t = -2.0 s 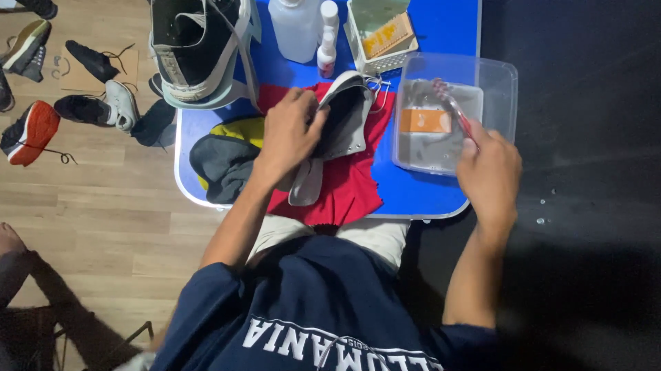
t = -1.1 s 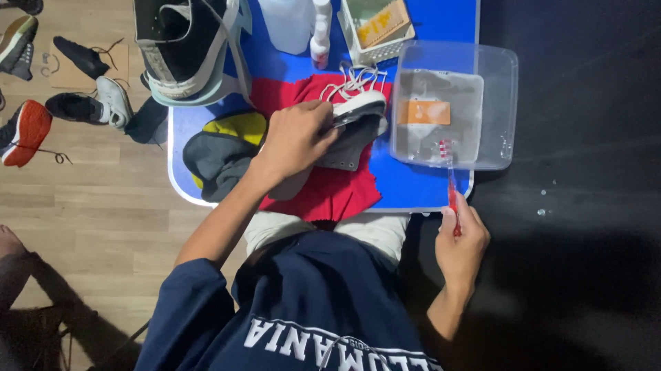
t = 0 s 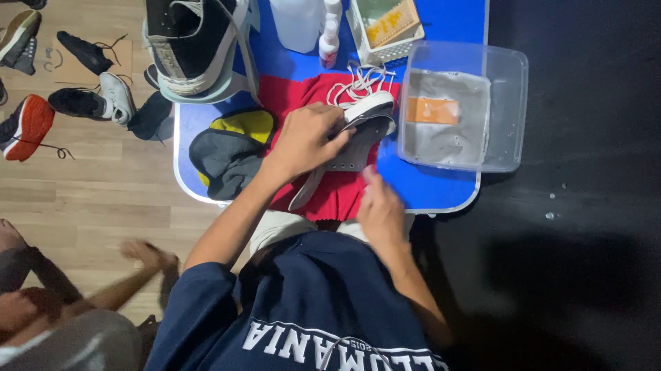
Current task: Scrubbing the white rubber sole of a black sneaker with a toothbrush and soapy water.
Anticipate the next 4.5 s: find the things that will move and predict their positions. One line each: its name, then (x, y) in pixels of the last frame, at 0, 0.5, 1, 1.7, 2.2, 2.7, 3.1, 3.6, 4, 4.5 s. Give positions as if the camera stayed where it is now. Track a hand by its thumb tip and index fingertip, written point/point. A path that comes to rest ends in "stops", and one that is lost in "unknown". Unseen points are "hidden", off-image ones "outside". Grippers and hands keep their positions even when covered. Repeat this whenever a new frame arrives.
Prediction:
red and clear toothbrush: (369, 173) (363, 176) (384, 161) (378, 180) (368, 202) (388, 167) (392, 155) (375, 160) (374, 161) (355, 172)
left hand: (348, 136)/(339, 131) (348, 136)/(342, 126) (349, 139)/(339, 135) (352, 140)/(343, 134) (349, 140)/(342, 134) (350, 139)/(344, 130) (351, 141)/(343, 134) (350, 140)/(342, 134) (333, 169)/(336, 135) (313, 154)/(293, 129)
right hand: (371, 190)/(366, 169) (365, 191)/(359, 175) (386, 181)/(382, 161) (381, 203)/(377, 185) (371, 220)/(365, 198) (393, 184)/(392, 163) (393, 173)/(392, 151) (372, 183)/(371, 160) (374, 184)/(371, 159) (360, 197)/(353, 175)

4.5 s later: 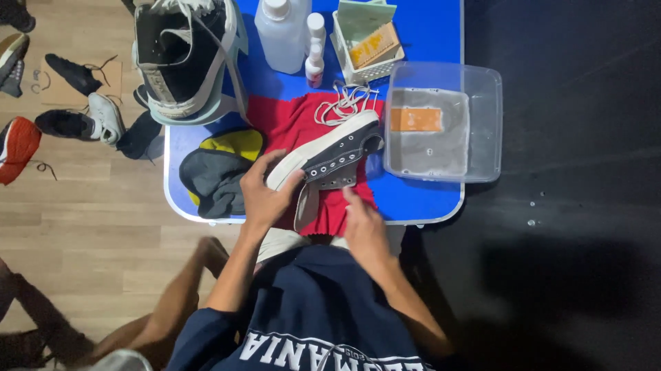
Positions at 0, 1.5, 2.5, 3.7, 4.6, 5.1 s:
black canvas sneaker with white sole, unlaced: (326, 155) (329, 139) (341, 146) (344, 152) (331, 132) (343, 136)
red and clear toothbrush: (346, 188) (327, 183) (359, 164) (359, 168) stops
left hand: (304, 171)/(285, 147) (325, 129)/(305, 120) (329, 107)/(326, 113) (348, 108)/(340, 102) (341, 118)/(355, 97) (368, 145)/(385, 108)
right hand: (351, 211)/(344, 190) (339, 219)/(335, 207) (362, 192)/(362, 166) (370, 205)/(358, 167) (367, 187)/(360, 171) (368, 195)/(363, 174)

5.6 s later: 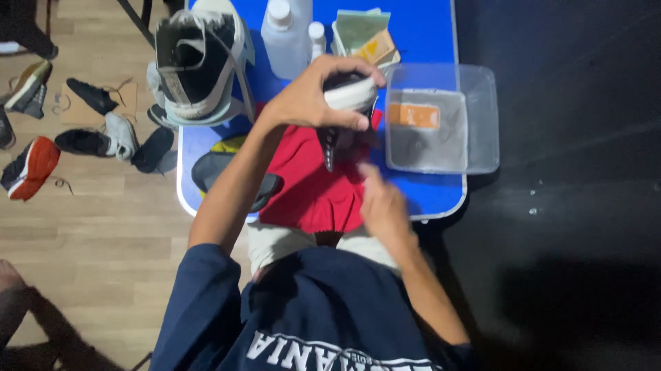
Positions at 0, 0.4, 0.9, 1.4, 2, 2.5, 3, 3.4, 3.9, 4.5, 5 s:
red and clear toothbrush: (362, 168) (355, 178) (362, 185) (368, 168) (363, 169) (362, 168) (337, 177) (357, 169) (338, 177) (347, 175) (366, 167)
right hand: (371, 183)/(360, 165) (367, 202)/(356, 174) (378, 207)/(367, 183) (372, 199)/(368, 167) (365, 196)/(365, 169) (374, 194)/(364, 166) (353, 218)/(340, 178) (369, 201)/(359, 167) (350, 215)/(341, 175) (357, 208)/(349, 175) (373, 201)/(368, 165)

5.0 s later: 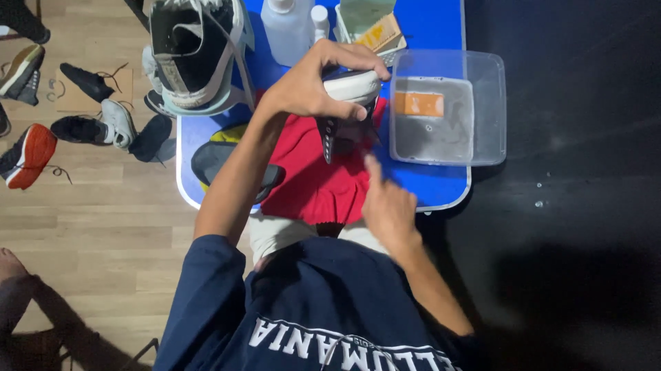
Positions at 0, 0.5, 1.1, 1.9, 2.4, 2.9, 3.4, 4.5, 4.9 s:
red and clear toothbrush: (369, 159) (339, 172) (347, 167) (358, 159) (336, 167) (351, 158) (368, 167) (354, 168) (340, 170)
left hand: (368, 118)/(387, 80) (372, 121)/(393, 84) (370, 117)/(390, 82) (361, 107)/(382, 71) (361, 109)/(381, 74) (356, 106)/(376, 72) (354, 106)/(373, 70) (362, 103)/(381, 66) (367, 110)/(386, 60)
right hand: (375, 193)/(371, 157) (346, 211)/(342, 169) (345, 204)/(350, 167) (362, 183)/(360, 157) (346, 208)/(341, 168) (358, 184)/(355, 158) (372, 192)/(371, 165) (355, 190)/(354, 167) (343, 200)/(342, 173)

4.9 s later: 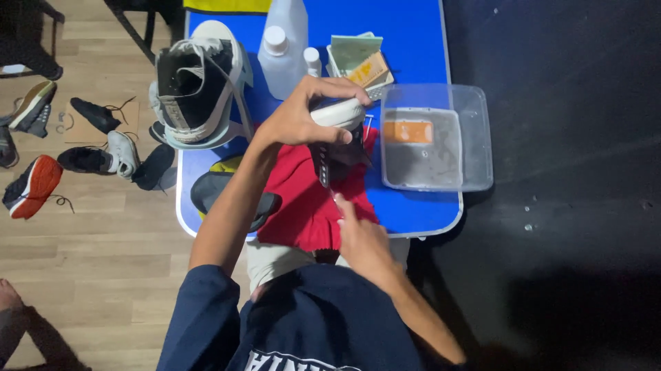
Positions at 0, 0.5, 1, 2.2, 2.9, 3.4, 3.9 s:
red and clear toothbrush: (336, 197) (352, 191) (360, 185) (351, 186) (367, 185) (345, 206) (350, 197)
left hand: (357, 143)/(372, 97) (354, 137)/(369, 104) (351, 136)/(367, 104) (357, 136)/(374, 106) (358, 134)/(377, 105) (366, 141)/(383, 113) (362, 134)/(379, 104)
right hand: (340, 226)/(338, 199) (351, 214)/(353, 191) (361, 205)/(359, 184) (358, 216)/(357, 187) (371, 205)/(369, 183) (353, 230)/(348, 202) (352, 220)/(351, 201)

